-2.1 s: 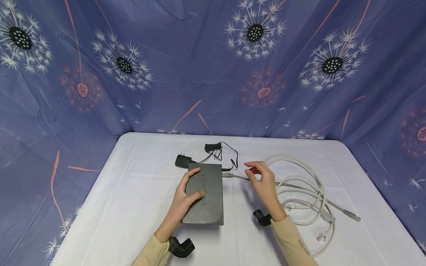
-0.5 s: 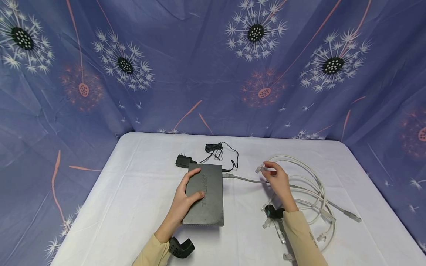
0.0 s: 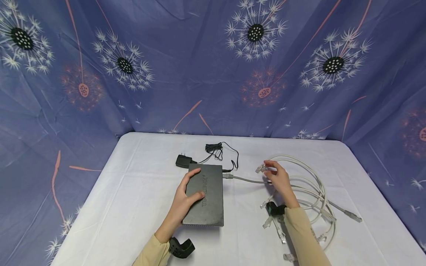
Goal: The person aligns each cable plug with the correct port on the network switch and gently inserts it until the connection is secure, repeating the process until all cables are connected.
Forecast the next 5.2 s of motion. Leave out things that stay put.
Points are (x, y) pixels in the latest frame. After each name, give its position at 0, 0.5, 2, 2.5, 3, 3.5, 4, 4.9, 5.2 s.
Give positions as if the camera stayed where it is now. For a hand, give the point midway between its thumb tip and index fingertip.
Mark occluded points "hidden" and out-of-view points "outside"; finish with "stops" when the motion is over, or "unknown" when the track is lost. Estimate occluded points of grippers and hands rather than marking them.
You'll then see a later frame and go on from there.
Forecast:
white ethernet cable: (316, 178) (316, 179) (316, 181) (314, 182) (315, 184) (315, 184) (311, 186) (305, 189) (304, 190)
right hand: (270, 167) (271, 167) (269, 170) (267, 172) (266, 170) (262, 167) (255, 168) (241, 175) (237, 177)

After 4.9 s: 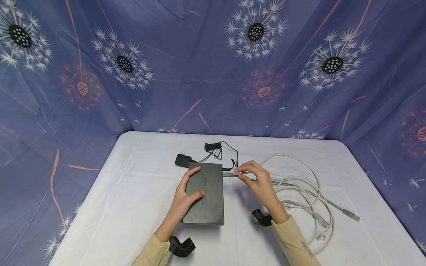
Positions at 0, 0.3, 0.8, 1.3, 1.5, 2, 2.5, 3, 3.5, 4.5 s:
right hand: (240, 174) (237, 177) (235, 180) stops

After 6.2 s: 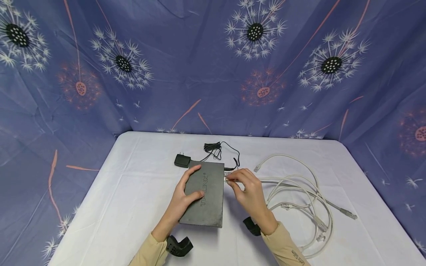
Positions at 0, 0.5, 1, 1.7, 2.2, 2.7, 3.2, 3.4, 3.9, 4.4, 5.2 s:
white ethernet cable: (298, 188) (299, 189) (269, 182) stops
right hand: (231, 180) (235, 177) (242, 173) (251, 167) (261, 162) (265, 161) (267, 162) (267, 162) (266, 162) (265, 163) (265, 167)

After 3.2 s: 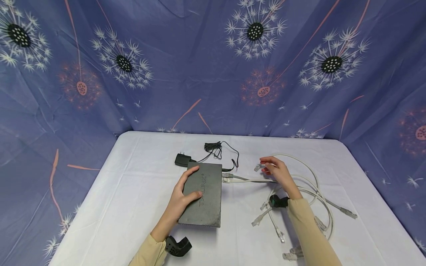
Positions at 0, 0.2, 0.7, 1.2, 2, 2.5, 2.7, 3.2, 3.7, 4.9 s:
right hand: (267, 162) (267, 161) (266, 162) (265, 163) (265, 166) (265, 167) (264, 167) (264, 166) (263, 165) (253, 166)

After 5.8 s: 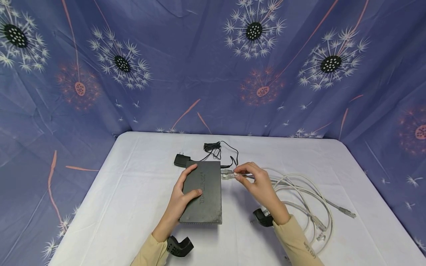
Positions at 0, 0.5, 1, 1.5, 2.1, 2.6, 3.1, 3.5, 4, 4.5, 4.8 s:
right hand: (239, 176) (236, 180) (233, 181) stops

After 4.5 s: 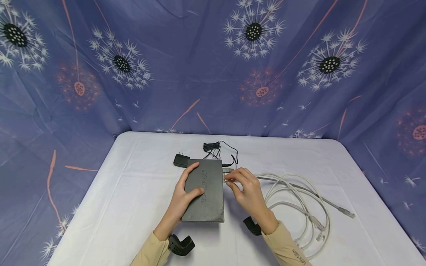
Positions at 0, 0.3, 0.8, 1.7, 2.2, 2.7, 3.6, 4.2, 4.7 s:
right hand: (229, 181) (231, 180) (239, 180) (258, 187) (265, 193) (268, 197) (271, 200) (272, 198) (270, 196)

